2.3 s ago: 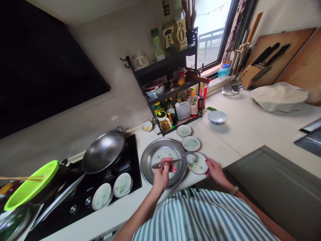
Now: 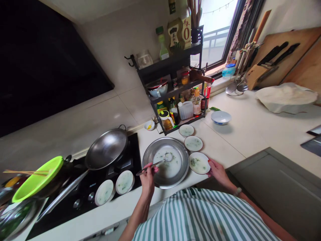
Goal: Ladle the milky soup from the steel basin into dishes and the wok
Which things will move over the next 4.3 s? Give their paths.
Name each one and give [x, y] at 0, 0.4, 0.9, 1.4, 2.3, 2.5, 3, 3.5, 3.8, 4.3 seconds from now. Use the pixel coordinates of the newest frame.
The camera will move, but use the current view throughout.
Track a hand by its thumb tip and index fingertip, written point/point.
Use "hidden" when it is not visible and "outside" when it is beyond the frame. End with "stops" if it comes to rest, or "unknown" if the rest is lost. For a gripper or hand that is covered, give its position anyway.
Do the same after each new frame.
long-handled steel ladle: [156, 164] [156, 164] [157, 164] [159, 163] [184, 162] [189, 169] [164, 160] [155, 167] [154, 166] [154, 165]
left hand: [150, 164]/[152, 163] [151, 165]/[152, 164] [152, 164]/[153, 163] [153, 163]/[154, 162] [179, 162]/[182, 161] [189, 172]/[194, 170] [159, 161]/[160, 159] [154, 168]/[154, 166] [150, 166]/[151, 164] [149, 165]/[150, 163]

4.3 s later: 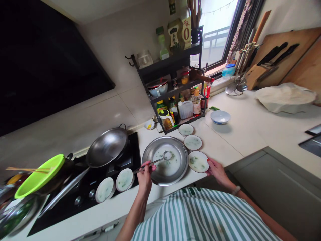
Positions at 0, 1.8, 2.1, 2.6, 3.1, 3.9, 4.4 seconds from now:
long-handled steel ladle: [154, 163] [188, 167] [175, 158] [153, 162] [154, 162] [156, 162] [167, 157]
left hand: [149, 163]/[150, 161] [184, 175]/[191, 172] [167, 160]/[171, 159] [151, 163]/[152, 162] [149, 161]/[150, 160] [151, 161]/[152, 161] [160, 156]/[162, 155]

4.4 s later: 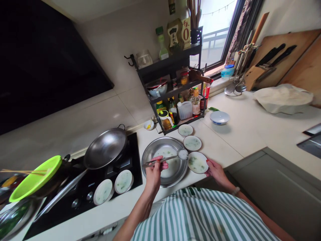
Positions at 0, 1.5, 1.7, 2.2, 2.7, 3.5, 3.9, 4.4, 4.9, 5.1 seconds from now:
long-handled steel ladle: [167, 159] [174, 166] [168, 174] [167, 175] [176, 173] [181, 162] [185, 162] [190, 161] [191, 161] [192, 161]
left hand: [160, 158]/[161, 157] [175, 177]/[182, 172] [172, 181]/[175, 178] [160, 172]/[159, 163] [155, 177]/[154, 174] [150, 179]/[148, 174] stops
right hand: [206, 161]/[202, 158] [180, 182]/[171, 168] [168, 183]/[161, 176] [172, 179]/[167, 176] [183, 176]/[178, 173] [189, 167]/[184, 162] [192, 162]/[190, 161] [200, 161]/[198, 160] [202, 161]/[199, 159] [202, 161]/[200, 159]

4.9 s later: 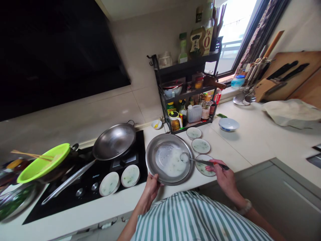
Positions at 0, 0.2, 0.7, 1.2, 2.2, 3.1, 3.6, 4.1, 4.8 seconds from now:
long-handled steel ladle: [203, 161] [203, 162] [207, 163] [230, 165] hidden [199, 161] [200, 161] [202, 161] [235, 165]
right hand: [214, 162]/[211, 161] [214, 162]/[211, 161] [220, 162]/[217, 162] [248, 168]/[243, 166] unknown

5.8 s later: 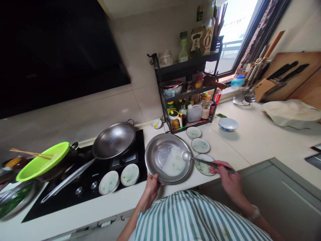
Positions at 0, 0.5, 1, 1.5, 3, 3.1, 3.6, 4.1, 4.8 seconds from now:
long-handled steel ladle: [212, 166] [198, 162] [200, 162] [201, 163] [234, 167] [228, 166] [196, 166] [200, 164] [200, 163]

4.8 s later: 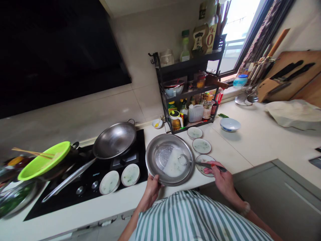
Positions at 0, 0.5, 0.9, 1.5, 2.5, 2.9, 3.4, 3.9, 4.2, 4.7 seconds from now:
long-handled steel ladle: [201, 164] [201, 164] [205, 165] [235, 167] [221, 163] [196, 163] [201, 162] stops
right hand: [212, 163]/[208, 163] [213, 163]/[210, 162] [219, 164]/[218, 163] [250, 167]/[246, 166] [236, 166]/[229, 164] [203, 165]/[200, 164] [212, 162]/[208, 161] [212, 163]/[209, 162] [212, 162]/[209, 162] [214, 163]/[211, 163]

